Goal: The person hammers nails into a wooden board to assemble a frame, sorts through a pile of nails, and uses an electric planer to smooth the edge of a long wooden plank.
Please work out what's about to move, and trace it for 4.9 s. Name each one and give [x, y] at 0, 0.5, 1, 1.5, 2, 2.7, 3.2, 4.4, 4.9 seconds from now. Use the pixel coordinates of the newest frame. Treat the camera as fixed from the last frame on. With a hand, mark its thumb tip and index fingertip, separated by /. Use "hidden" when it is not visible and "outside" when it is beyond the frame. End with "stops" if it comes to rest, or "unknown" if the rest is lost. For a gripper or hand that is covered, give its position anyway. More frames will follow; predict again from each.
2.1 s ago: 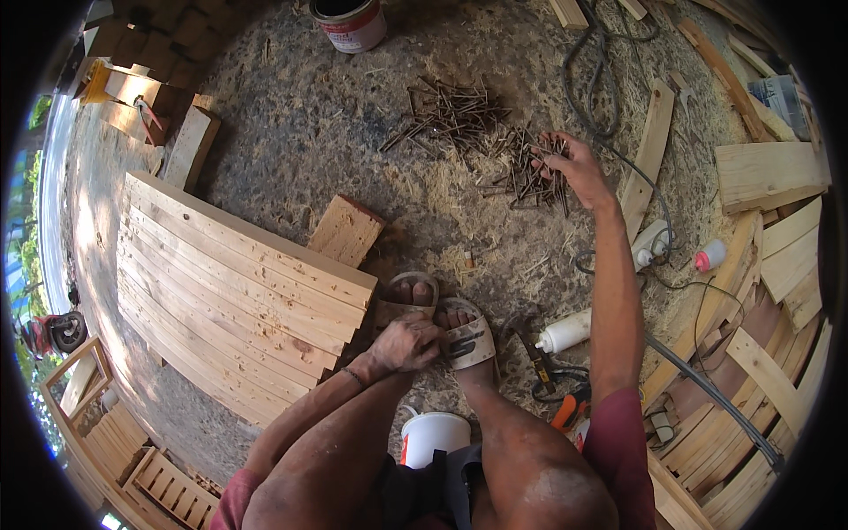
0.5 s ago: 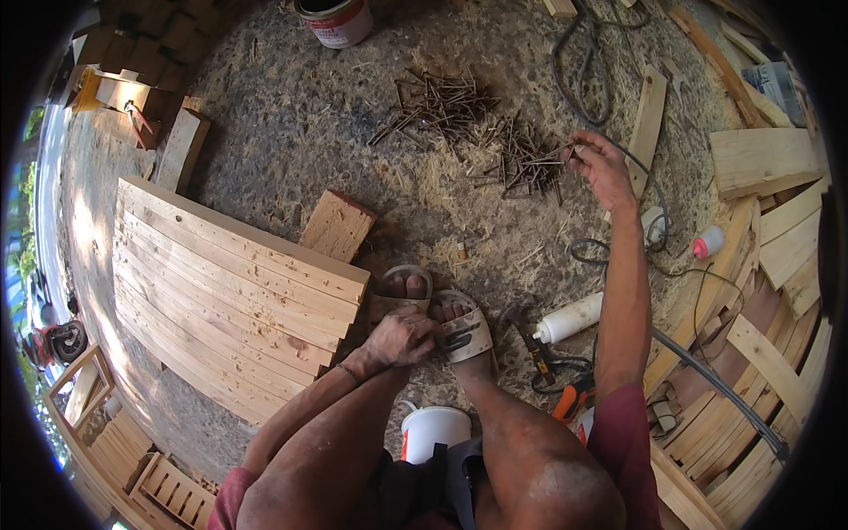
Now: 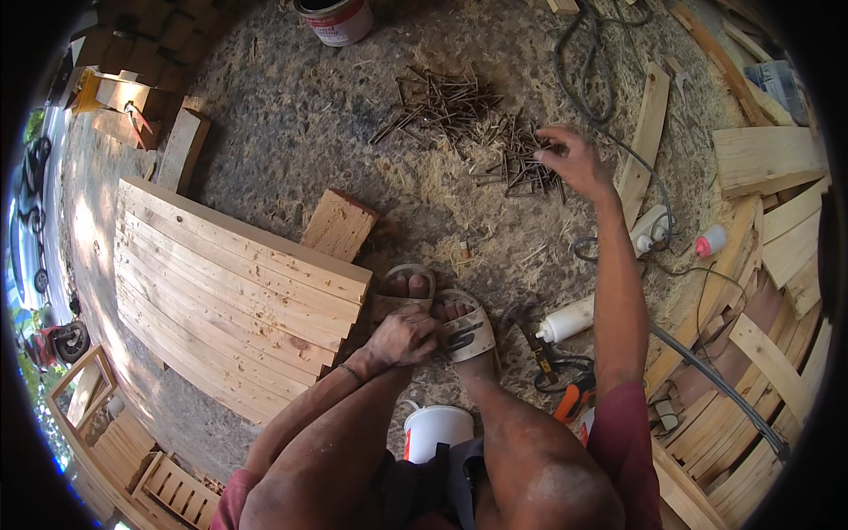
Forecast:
left hand: [433, 341]/[438, 330] [433, 340]/[439, 331] [434, 340]/[441, 330] [434, 342]/[440, 331] [434, 341]/[439, 330] [434, 341]/[441, 331] [434, 341]/[440, 331] [430, 340]/[437, 332] [442, 280]/[449, 265]
right hand: [543, 157]/[543, 130] [529, 151]/[524, 130] [488, 106]/[486, 92] [545, 132]/[542, 140] [554, 141]/[552, 149] [562, 137]/[564, 143] [559, 143]/[555, 147] [538, 178]/[540, 187] [496, 247]/[492, 234]

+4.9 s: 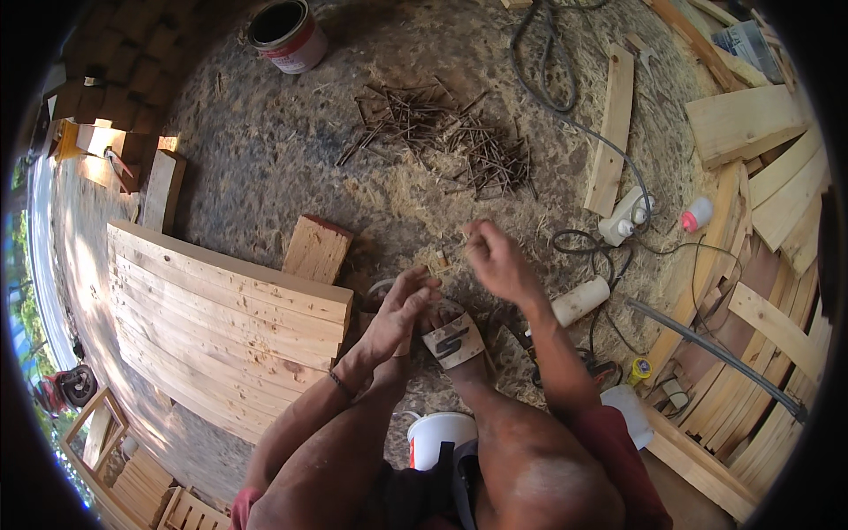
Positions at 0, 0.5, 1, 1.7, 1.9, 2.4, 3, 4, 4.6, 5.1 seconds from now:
left hand: [420, 291]/[427, 275] [425, 299]/[436, 303] [446, 316]/[448, 316] [444, 315]/[448, 313] [434, 299]/[444, 303] [407, 278]/[421, 277] [427, 297]/[434, 298] stops
right hand: [471, 251]/[467, 239] [453, 160]/[449, 154] [448, 110]/[448, 103] [516, 147]/[512, 141] [500, 184]/[497, 178] [492, 196]/[492, 192] [509, 155]/[507, 139] [450, 118]/[447, 110] [427, 100]/[416, 99] [473, 114]/[470, 111]

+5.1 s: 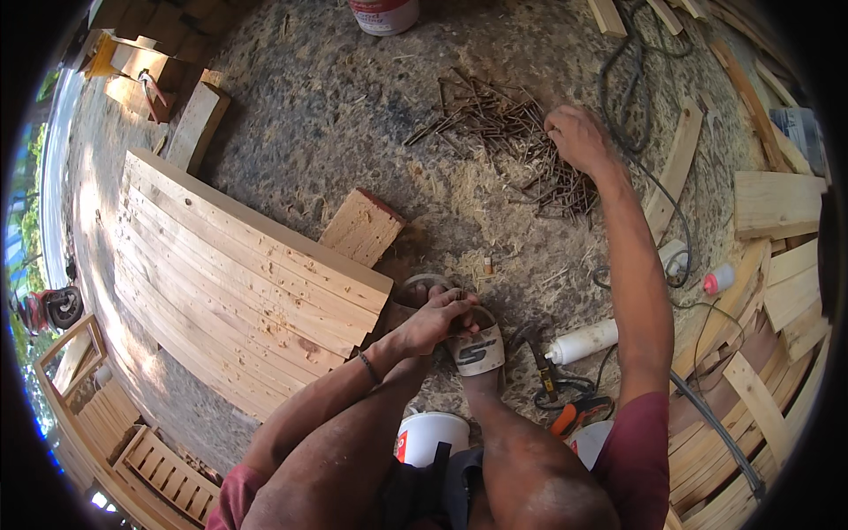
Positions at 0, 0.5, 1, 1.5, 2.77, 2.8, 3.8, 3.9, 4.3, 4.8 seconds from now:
bunch of rusty nails: [560, 183] [560, 183] [560, 183] [560, 183] [569, 177] [566, 176] [578, 161] [584, 164] [580, 172] [578, 180]
left hand: [467, 301]/[476, 302] [469, 302]/[476, 302] [469, 302]/[475, 301] [467, 302]/[475, 301] [471, 303]/[477, 308] [472, 308]/[478, 312] outside outside outside outside
right hand: [553, 131]/[551, 127] [517, 139]/[512, 111] [546, 128]/[554, 115] [587, 164]/[587, 145] [563, 222]/[561, 150] [561, 224]/[557, 154] [548, 206]/[530, 170] [547, 205]/[527, 171] [553, 207]/[531, 178] [549, 202]/[530, 175]

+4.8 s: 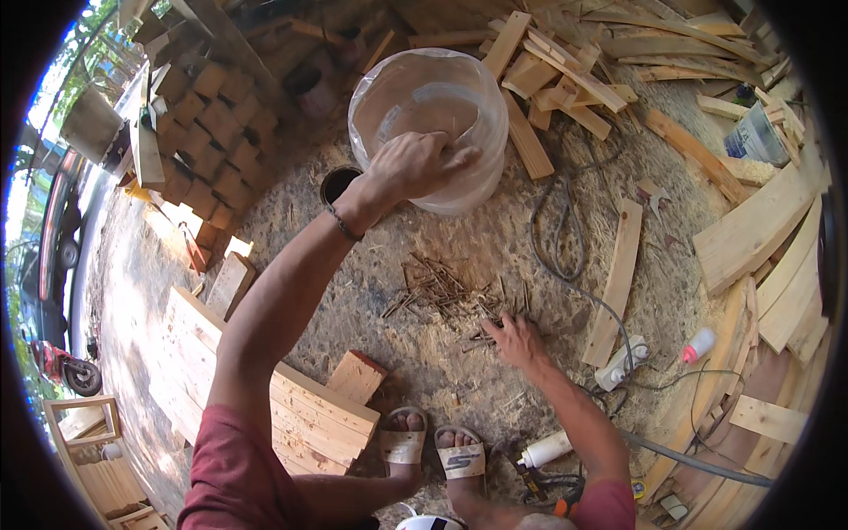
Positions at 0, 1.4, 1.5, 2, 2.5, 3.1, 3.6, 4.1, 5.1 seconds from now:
clear plastic jug with cut-off top: [428, 129] [328, 275] [332, 256] [268, 289] [281, 296] [303, 299] [309, 302] [288, 288] [298, 266]
bunch of rusty nails: [507, 325] [293, 338] [269, 332] [283, 325] [292, 321] [328, 352] [327, 349] hidden hidden
left hand: [470, 168]/[451, 142] [315, 401]/[310, 375] [312, 394]/[304, 369] [253, 385]/[254, 358] [319, 370]/[289, 378] [348, 371]/[324, 383] [350, 375]/[322, 387] [358, 364]/[327, 371] [327, 340]/[295, 316]
right hand: [506, 339]/[486, 321] [308, 332]/[302, 270] [294, 342]/[291, 274] [524, 339]/[549, 315] [495, 349]/[512, 325] [497, 345]/[510, 326] [513, 341]/[516, 326] [307, 334]/[301, 294] [487, 317]/[485, 287]

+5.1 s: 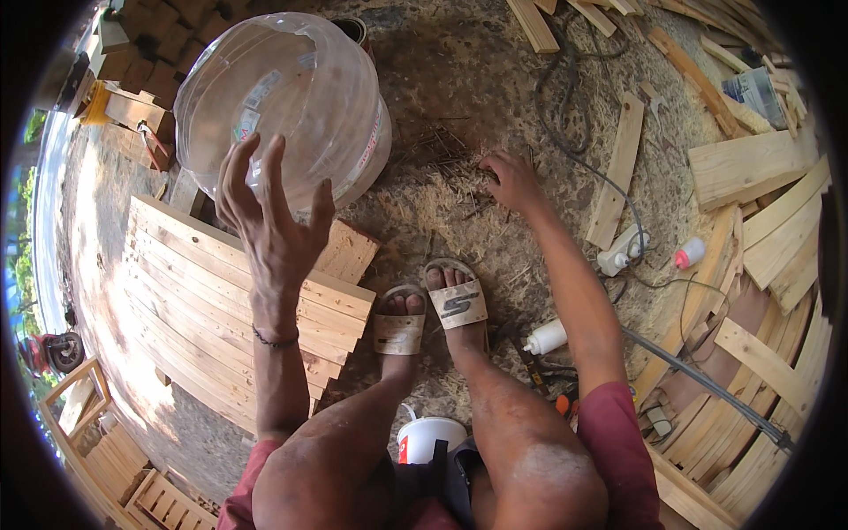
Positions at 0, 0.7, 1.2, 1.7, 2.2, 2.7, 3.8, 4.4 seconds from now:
left hand: [324, 183]/[288, 143] [428, 261]/[425, 247] [432, 272]/[439, 247] [434, 275]/[438, 251] [449, 259]/[447, 237] [458, 217]/[469, 218] [410, 235]/[404, 233] [403, 253]/[402, 249]
right hand: [488, 185]/[485, 153] [489, 185]/[487, 159] [491, 181]/[483, 162] [492, 180]/[490, 163] [513, 188]/[516, 186] [485, 226]/[479, 222] [463, 221]/[467, 202] [483, 216]/[485, 207]

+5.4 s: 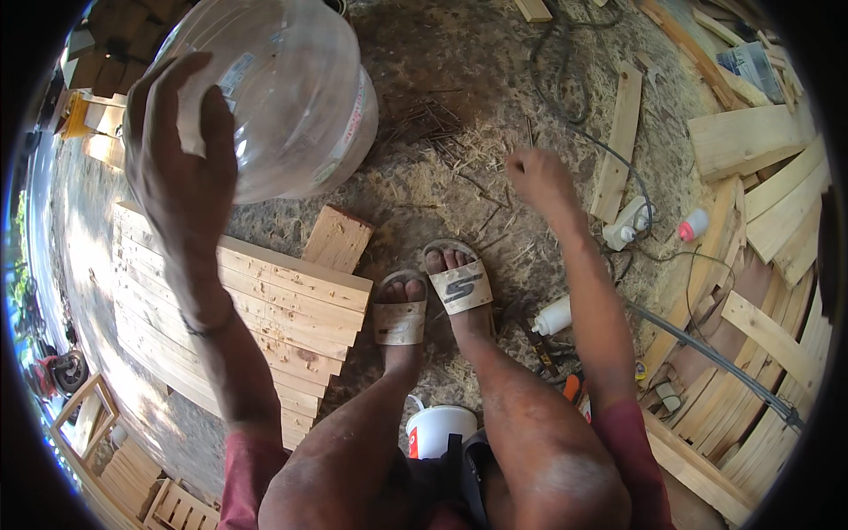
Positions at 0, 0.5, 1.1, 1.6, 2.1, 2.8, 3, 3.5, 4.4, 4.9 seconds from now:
left hand: [228, 99]/[227, 74] [415, 211]/[419, 201] [189, 139]/[174, 119] [440, 196]/[446, 176] [429, 192]/[430, 184] [454, 197]/[455, 191] [460, 210]/[458, 203] [483, 228]/[476, 214] [496, 256]/[497, 246] [425, 284]/[445, 262]
right hand: [507, 163]/[506, 164] [490, 203]/[492, 195] [480, 159]/[484, 156] [500, 28]/[504, 29] [503, 142]/[514, 127] [516, 145]/[514, 140] [489, 84]/[480, 73] [456, 65]/[451, 56] [430, 147]/[440, 114] [420, 142]/[412, 100]

